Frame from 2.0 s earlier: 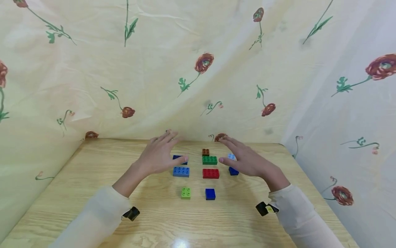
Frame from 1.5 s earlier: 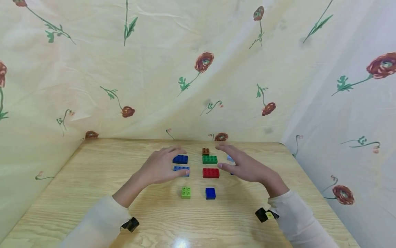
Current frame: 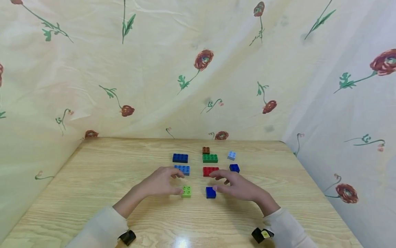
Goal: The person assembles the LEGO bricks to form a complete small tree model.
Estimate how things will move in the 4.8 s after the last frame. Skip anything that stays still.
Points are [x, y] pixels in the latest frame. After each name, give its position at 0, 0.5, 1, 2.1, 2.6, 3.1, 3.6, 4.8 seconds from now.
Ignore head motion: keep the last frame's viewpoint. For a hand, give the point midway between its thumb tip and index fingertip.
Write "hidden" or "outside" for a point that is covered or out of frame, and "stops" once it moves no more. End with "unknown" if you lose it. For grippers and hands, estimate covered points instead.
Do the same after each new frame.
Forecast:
lime green square brick: [187, 192] [187, 192] [186, 191] [192, 189] [195, 192] stops
dark blue square brick: [211, 193] [211, 193] [211, 192] [203, 184] [197, 186] stops
left hand: [191, 185] [191, 191] [191, 193] [197, 191] stops
right hand: [218, 182] [217, 188] [218, 193] [211, 185] [205, 186] stops

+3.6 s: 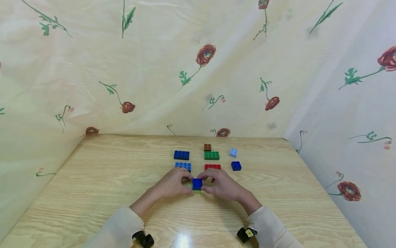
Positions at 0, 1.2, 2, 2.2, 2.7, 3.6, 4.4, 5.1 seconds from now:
right hand: [205, 184] [206, 185] [207, 185] [206, 185] [206, 186] [213, 180] [242, 160] [245, 165]

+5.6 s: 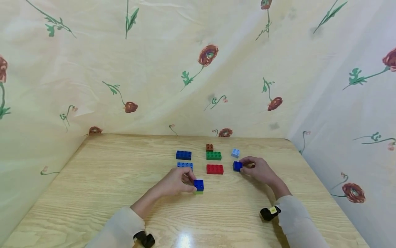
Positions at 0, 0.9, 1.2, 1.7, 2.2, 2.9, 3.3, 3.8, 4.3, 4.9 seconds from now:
dark blue square brick: [238, 166] [229, 164] [222, 168] [211, 173] [203, 179] [199, 181] stops
right hand: [247, 166] [238, 165] [230, 168] [220, 173] [212, 178] [208, 182] stops

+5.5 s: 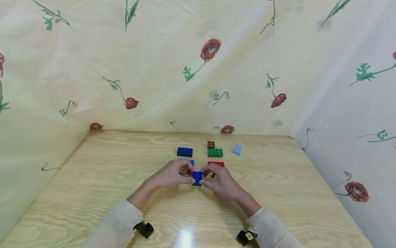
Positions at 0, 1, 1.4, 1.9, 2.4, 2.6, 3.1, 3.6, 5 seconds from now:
left hand: [201, 177] [199, 162] [197, 163] [197, 164] [195, 162] [197, 164] [199, 170] stops

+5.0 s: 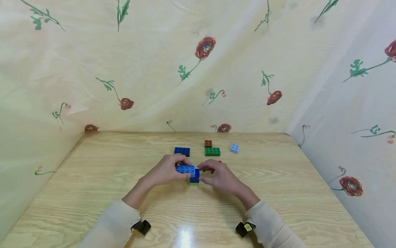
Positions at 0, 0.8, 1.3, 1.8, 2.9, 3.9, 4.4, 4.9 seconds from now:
red long brick: [214, 166] [214, 165] [212, 165] [208, 166] [204, 169] stops
right hand: [205, 173] [221, 164] [220, 165] [215, 166] [206, 171] stops

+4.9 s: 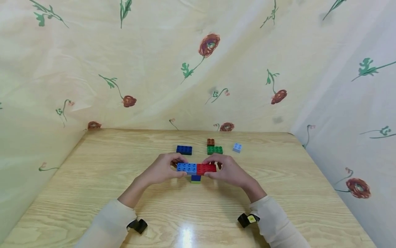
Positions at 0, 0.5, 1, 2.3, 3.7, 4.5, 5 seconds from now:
green long brick: [215, 150] [215, 150] [215, 150] [215, 153] [194, 160] [193, 165] [193, 165]
right hand: [210, 170] [223, 153] [228, 148] [227, 152] [209, 162] [206, 166] [206, 166]

